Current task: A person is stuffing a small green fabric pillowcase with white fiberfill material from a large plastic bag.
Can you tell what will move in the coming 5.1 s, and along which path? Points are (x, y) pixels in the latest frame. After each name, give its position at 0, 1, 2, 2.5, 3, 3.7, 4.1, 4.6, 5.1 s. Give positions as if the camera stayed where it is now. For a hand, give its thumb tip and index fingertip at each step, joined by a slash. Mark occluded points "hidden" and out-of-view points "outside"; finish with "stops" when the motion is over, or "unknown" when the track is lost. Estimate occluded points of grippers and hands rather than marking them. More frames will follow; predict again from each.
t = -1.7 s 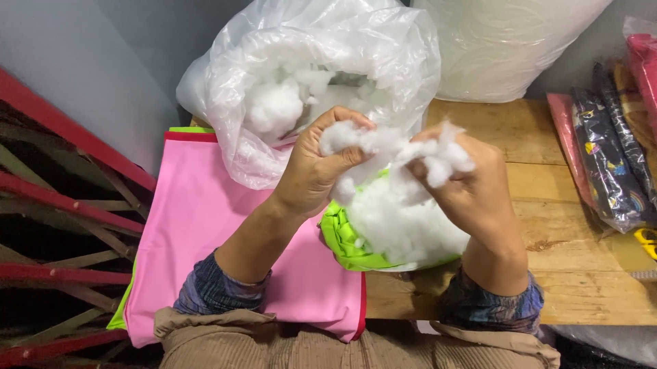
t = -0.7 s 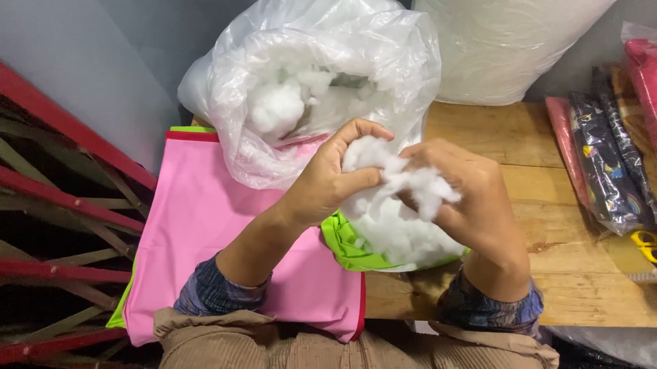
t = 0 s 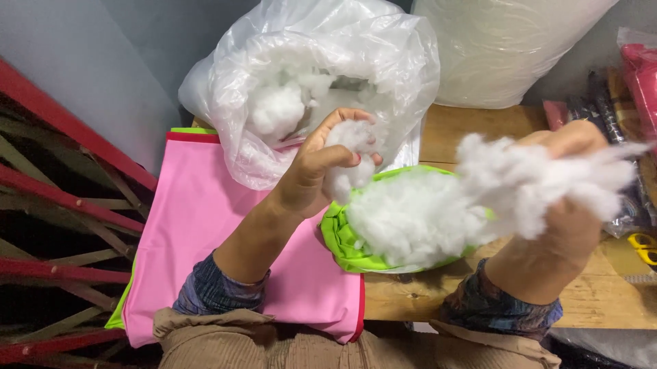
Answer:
clump of white fiberfill: (350, 152) (350, 149) (359, 166) (393, 232) (382, 188) (377, 169) (379, 160) (397, 175) (385, 172)
left hand: (356, 161)/(367, 120) (349, 167)/(359, 110) (375, 174)/(385, 149) (376, 232)/(390, 217) (389, 193)/(395, 167) (372, 155)/(390, 137) (374, 162)/(390, 131) (407, 187)/(414, 153) (388, 194)/(401, 144)
right hand: (546, 195)/(542, 155) (458, 217)/(449, 194) (526, 220)/(511, 197) (392, 244)/(391, 201) (414, 230)/(397, 188) (389, 199)/(382, 186) (436, 192)/(439, 183) (408, 181)/(423, 165) (453, 182)/(476, 166)

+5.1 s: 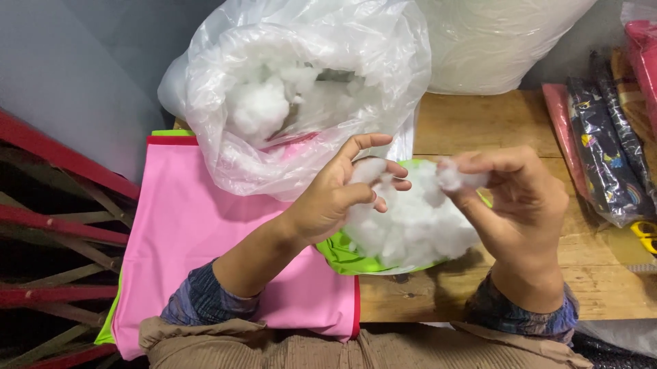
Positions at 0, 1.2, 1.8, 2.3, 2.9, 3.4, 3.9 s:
clump of white fiberfill: (372, 176) (385, 193) (434, 184) (361, 219) hidden hidden hidden
left hand: (376, 199)/(388, 145) (366, 201)/(388, 134) (376, 186)/(375, 116) (358, 202)/(384, 126) (394, 238)/(396, 215) (376, 238)/(375, 220) (453, 260)/(440, 189)
right hand: (444, 187)/(468, 169) (405, 213)/(393, 165) (451, 182)/(446, 173) (376, 219)/(370, 215) (399, 231)/(400, 204) (405, 215)/(409, 202) (426, 221)/(418, 182)

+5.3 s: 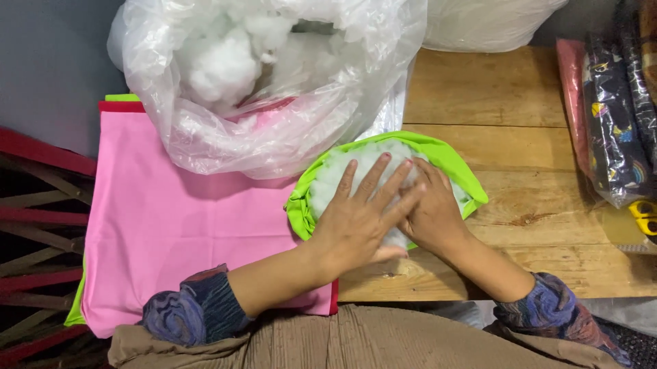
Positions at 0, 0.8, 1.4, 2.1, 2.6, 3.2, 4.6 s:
clump of white fiberfill: (222, 68) (222, 68) (222, 68) (230, 61) (218, 43) (247, 50) (292, 117)
left hand: (406, 257)/(427, 186) (362, 214)/(365, 179) (375, 210)/(381, 166) (223, 89)/(203, 36) (196, 58)/(209, 45) (255, 76)/(209, 11) (292, 117)/(283, 62)
right hand: (392, 203)/(400, 186) (385, 220)/(385, 180) (396, 210)/(390, 163) (271, 132)/(245, 85) (240, 41)/(230, 37) (275, 71)/(257, 40) (353, 191)/(326, 182)

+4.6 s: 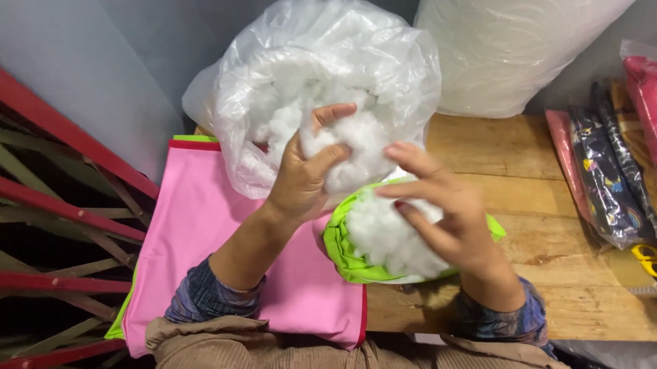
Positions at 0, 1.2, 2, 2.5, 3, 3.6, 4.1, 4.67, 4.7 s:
clump of white fiberfill: (351, 149) (377, 157) (379, 160) (386, 167) (363, 152) (389, 166) (392, 169) (394, 180) (397, 180)
left hand: (352, 148)/(350, 110) (391, 180)/(374, 124) (381, 171)/(373, 144) (384, 164)/(375, 164) (372, 161)/(350, 153) (374, 173)/(371, 162) (355, 174)/(370, 160) (354, 184)/(371, 168) (353, 183)/(369, 167)
right hand: (399, 202)/(381, 193) (409, 172)/(421, 160) (429, 178)/(436, 146) (441, 168)/(446, 161) (503, 146)/(518, 144) (441, 169)/(443, 167) (465, 167)/(478, 138) (441, 176)/(451, 171) (448, 174)/(458, 168)

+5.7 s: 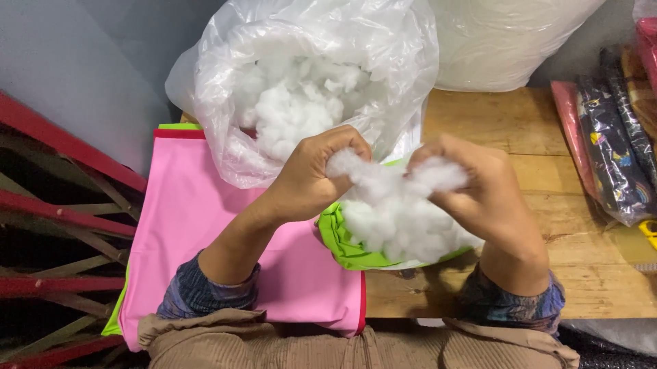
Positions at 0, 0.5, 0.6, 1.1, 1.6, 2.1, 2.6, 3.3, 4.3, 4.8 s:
clump of white fiberfill: (388, 177) (369, 152) (358, 143) (373, 162) (369, 152) (390, 155) (371, 182) (389, 173) (356, 168) (346, 160)
left hand: (363, 175)/(366, 169) (339, 151)/(345, 132) (346, 147)/(345, 132) (371, 150)/(365, 132) (354, 150)/(346, 131) (337, 163)/(370, 167) (381, 176)/(381, 173) (378, 182)/(373, 175) (362, 147)/(374, 134) (358, 146)/(367, 131)
right hand: (418, 185)/(410, 170) (509, 170)/(538, 160) (538, 183)/(563, 162) (376, 192)/(391, 143) (432, 172)/(446, 160) (426, 151)/(418, 124) (411, 181)/(380, 154) (464, 127)/(424, 131) (395, 194)/(391, 160) (454, 160)/(462, 163)

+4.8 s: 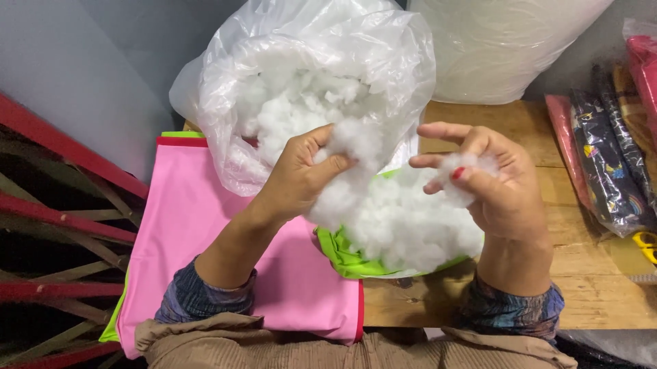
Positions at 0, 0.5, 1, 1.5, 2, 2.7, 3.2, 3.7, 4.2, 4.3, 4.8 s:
clump of white fiberfill: (347, 169) (360, 183) (366, 189) (366, 179) (363, 196) (416, 196) (396, 218) (391, 209) (374, 195) (378, 194) (383, 172)
left hand: (359, 156)/(368, 141) (373, 181)/(376, 171) (375, 167)/(385, 168) (360, 176)/(373, 137) (378, 178)/(373, 171) (385, 202)/(394, 189) (389, 232)/(389, 212) (390, 217)/(400, 189) (382, 191)/(380, 134) (385, 191)/(382, 133) (376, 180)/(384, 154)
right hand: (451, 171)/(460, 174) (441, 158)/(415, 201) (390, 184)/(390, 182) (440, 167)/(446, 163) (383, 202)/(372, 176) (476, 193)/(463, 184) (402, 248)/(394, 201) (408, 234)/(397, 203) (406, 229)/(410, 170) (399, 208)/(396, 180) (425, 169)/(431, 172)

